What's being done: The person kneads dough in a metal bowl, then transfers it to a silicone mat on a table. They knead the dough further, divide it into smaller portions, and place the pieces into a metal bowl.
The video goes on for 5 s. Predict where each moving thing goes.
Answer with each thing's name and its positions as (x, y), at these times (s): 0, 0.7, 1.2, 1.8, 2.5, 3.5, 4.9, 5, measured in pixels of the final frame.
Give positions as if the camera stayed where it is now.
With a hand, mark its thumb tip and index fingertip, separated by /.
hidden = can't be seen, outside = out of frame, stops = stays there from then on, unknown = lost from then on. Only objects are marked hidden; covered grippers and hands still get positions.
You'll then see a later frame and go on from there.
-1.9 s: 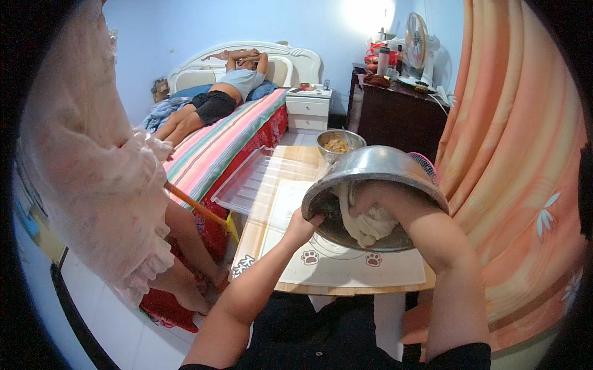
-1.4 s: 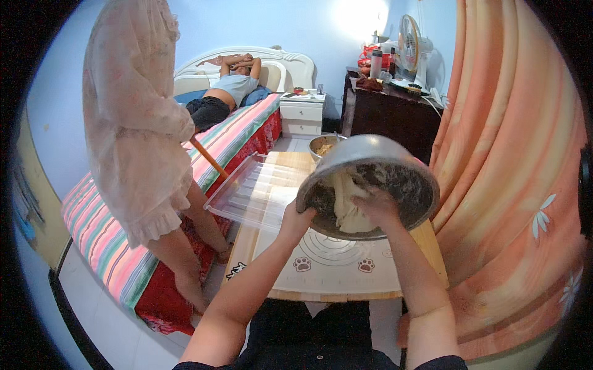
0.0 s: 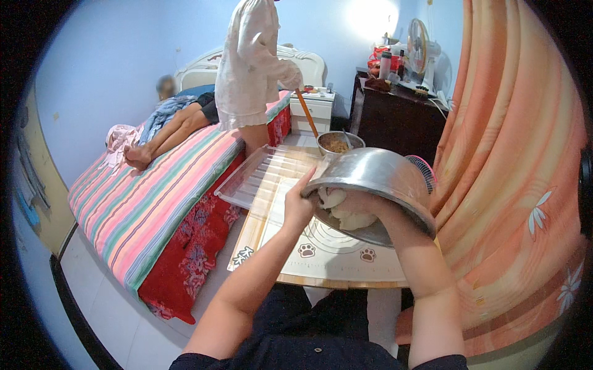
large steel mixing bowl: (370, 192) (308, 122) (305, 141) (299, 145) (347, 164) (361, 174) (434, 237) (432, 235)
lump of dough: (348, 209) (348, 224) (345, 225) (367, 236) stops
left hand: (317, 192)/(316, 169) (257, 129)/(252, 121) (256, 156)/(253, 151) (252, 168)/(248, 161) (305, 201)/(303, 188) (325, 225)/(323, 212) (393, 266)/(394, 249) (393, 265)/(394, 249)
right hand: (339, 207)/(335, 186) (357, 227)/(350, 203) (351, 231)/(345, 214) (375, 185)/(382, 184) (360, 179)/(352, 145) (379, 178)/(374, 157) (444, 239)/(441, 232) (444, 235)/(440, 233)

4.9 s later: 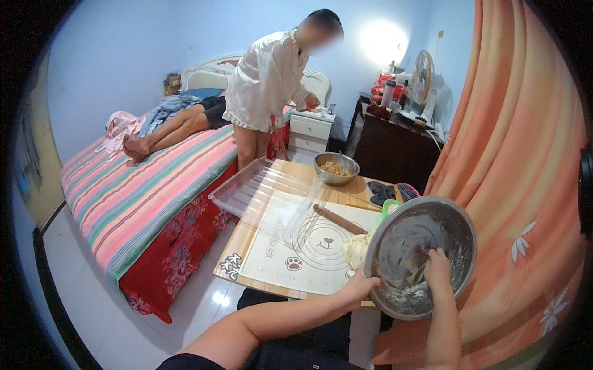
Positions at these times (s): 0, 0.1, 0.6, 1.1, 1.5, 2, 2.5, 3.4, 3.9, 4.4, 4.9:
large steel mixing bowl: (421, 258) (419, 256) (421, 254) (419, 247) (431, 258) (422, 242) (418, 245) (424, 245) (437, 258) (424, 261) (400, 213)
left hand: (380, 283)/(381, 268) (379, 282)/(381, 268) (380, 282)/(380, 263) (380, 277)/(379, 257) (390, 287)/(391, 270) (377, 278)/(379, 264) (375, 283)/(377, 269) (380, 286)/(382, 271) (385, 300)/(386, 285) (381, 298)/(382, 284) (360, 258)/(360, 242)
right hand: (430, 261)/(427, 255) (430, 258)/(426, 256) (426, 256)/(428, 253) (424, 261)/(428, 240) (433, 272)/(439, 252) (428, 261)/(428, 248) (407, 254)/(412, 244) (429, 262)/(431, 251) (420, 274)/(425, 257) (450, 255)/(452, 242) (444, 256)/(443, 257)

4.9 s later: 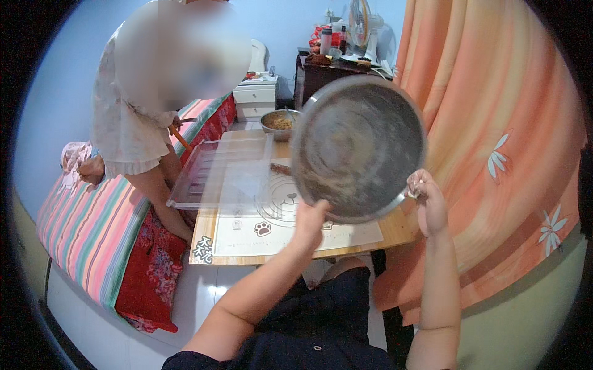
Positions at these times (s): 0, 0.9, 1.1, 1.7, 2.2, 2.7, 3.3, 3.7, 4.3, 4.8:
large steel mixing bowl: (359, 149) (276, 132) (271, 131) (317, 145) (335, 156) (356, 160) (378, 176) (380, 177) (377, 176) (373, 176)
left hand: (329, 205)/(325, 188) (268, 187)/(258, 177) (264, 188)/(255, 178) (297, 206)/(289, 192) (313, 214)/(304, 197) (328, 214)/(324, 202) (344, 223)/(345, 211) (339, 225)/(338, 211) (340, 225)/(338, 209) (331, 222)/(330, 208)
right hand: (418, 184)/(417, 185) (344, 194)/(341, 187) (343, 193)/(341, 185) (324, 174)/(331, 159) (325, 185)/(336, 172) (363, 172)/(367, 167) (361, 218)/(349, 205) (360, 216)/(359, 210) (359, 171)/(357, 156) (365, 160)/(371, 143)

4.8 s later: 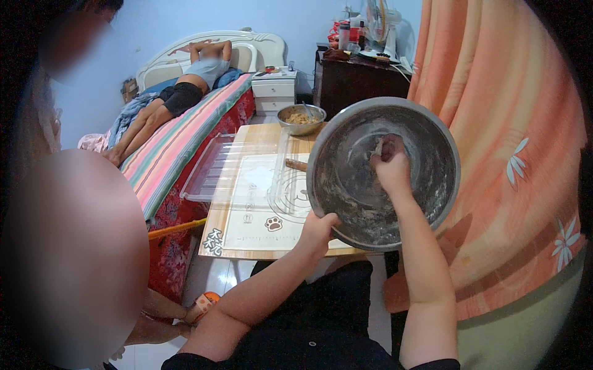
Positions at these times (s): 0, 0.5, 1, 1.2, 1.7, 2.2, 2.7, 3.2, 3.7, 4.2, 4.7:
large steel mixing bowl: (384, 173) (289, 105) (283, 122) (273, 125) (292, 134) (290, 138) (186, 158) (108, 260) (91, 283) (90, 289) (78, 277)
left hand: (338, 219)/(338, 205) (273, 163)/(265, 149) (269, 176)/(260, 163) (262, 179)/(254, 168) (279, 193)/(271, 179) (276, 203)/(270, 193) (191, 215)/(194, 209) (132, 294)/(138, 287) (113, 304)/(116, 303) (108, 308)/(112, 308) (85, 310)/(86, 305)
right hand: (375, 156)/(382, 139) (366, 182)/(366, 172) (353, 199)/(353, 201) (354, 178)/(356, 168) (318, 171)/(316, 160) (273, 184)/(273, 178) (317, 186)/(319, 181) (345, 179)/(350, 175) (343, 188)/(342, 183) (345, 185)/(346, 179) (352, 182)/(353, 182)

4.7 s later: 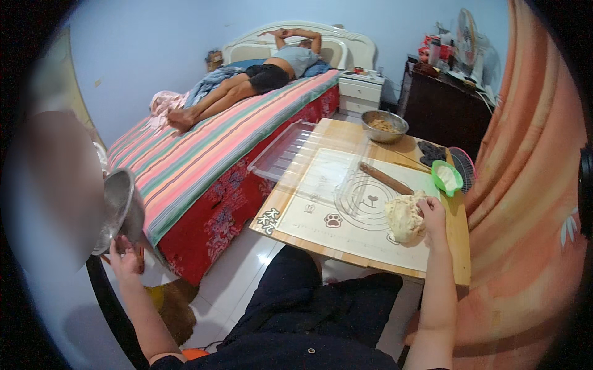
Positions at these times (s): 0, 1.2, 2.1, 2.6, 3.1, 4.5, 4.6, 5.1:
large steel mixing bowl: (118, 211) hidden (106, 112) stops
orange round stool: (195, 353) (195, 353) (195, 353) (195, 353) (193, 349) (243, 235) stops
left hand: (113, 241)/(116, 238) (279, 238)/(284, 228) (228, 247)/(229, 249) (171, 367)/(161, 365) outside/(205, 369) (289, 207)/(296, 191) (317, 190)/(323, 177) (386, 137)/(384, 141)
right hand: (419, 202)/(420, 202) (416, 193)/(427, 193) (367, 197)/(371, 196) (216, 251)/(219, 248) (206, 312)/(205, 304) (309, 187)/(303, 186) (352, 185)/(348, 179) (403, 211)/(407, 194)

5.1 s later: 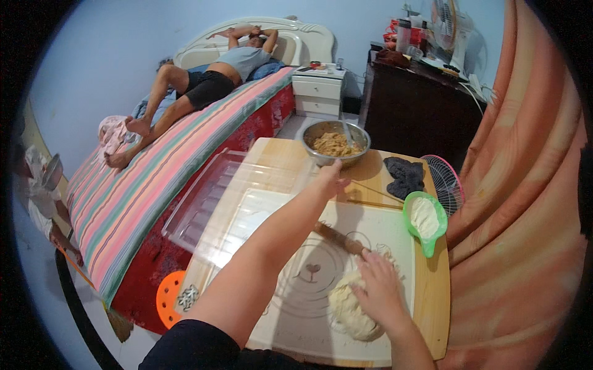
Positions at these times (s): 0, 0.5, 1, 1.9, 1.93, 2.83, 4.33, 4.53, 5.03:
small steel bowl of filling: (335, 144) (345, 128) (164, 208) (173, 305) (173, 304) (168, 312) stops
clear plastic tray: (236, 211) (236, 211) (236, 211) (236, 211) (236, 211) (174, 245) (135, 299) (139, 275) (244, 162)
left hand: (339, 160)/(339, 162) (338, 143)/(342, 140) (148, 250)/(164, 242) (177, 327)/(183, 328) (171, 325)/(177, 327) (140, 279)/(143, 270) (128, 352)/(127, 345) (122, 332)/(124, 323) (190, 207)/(195, 206)
right hand: (355, 285)/(362, 259) (350, 291)/(355, 264) (301, 301)/(303, 272) (276, 269)/(280, 238) (274, 267)/(279, 236) (237, 290)/(244, 253) (197, 312)/(206, 285) (224, 313)/(233, 283) (331, 316)/(342, 287)

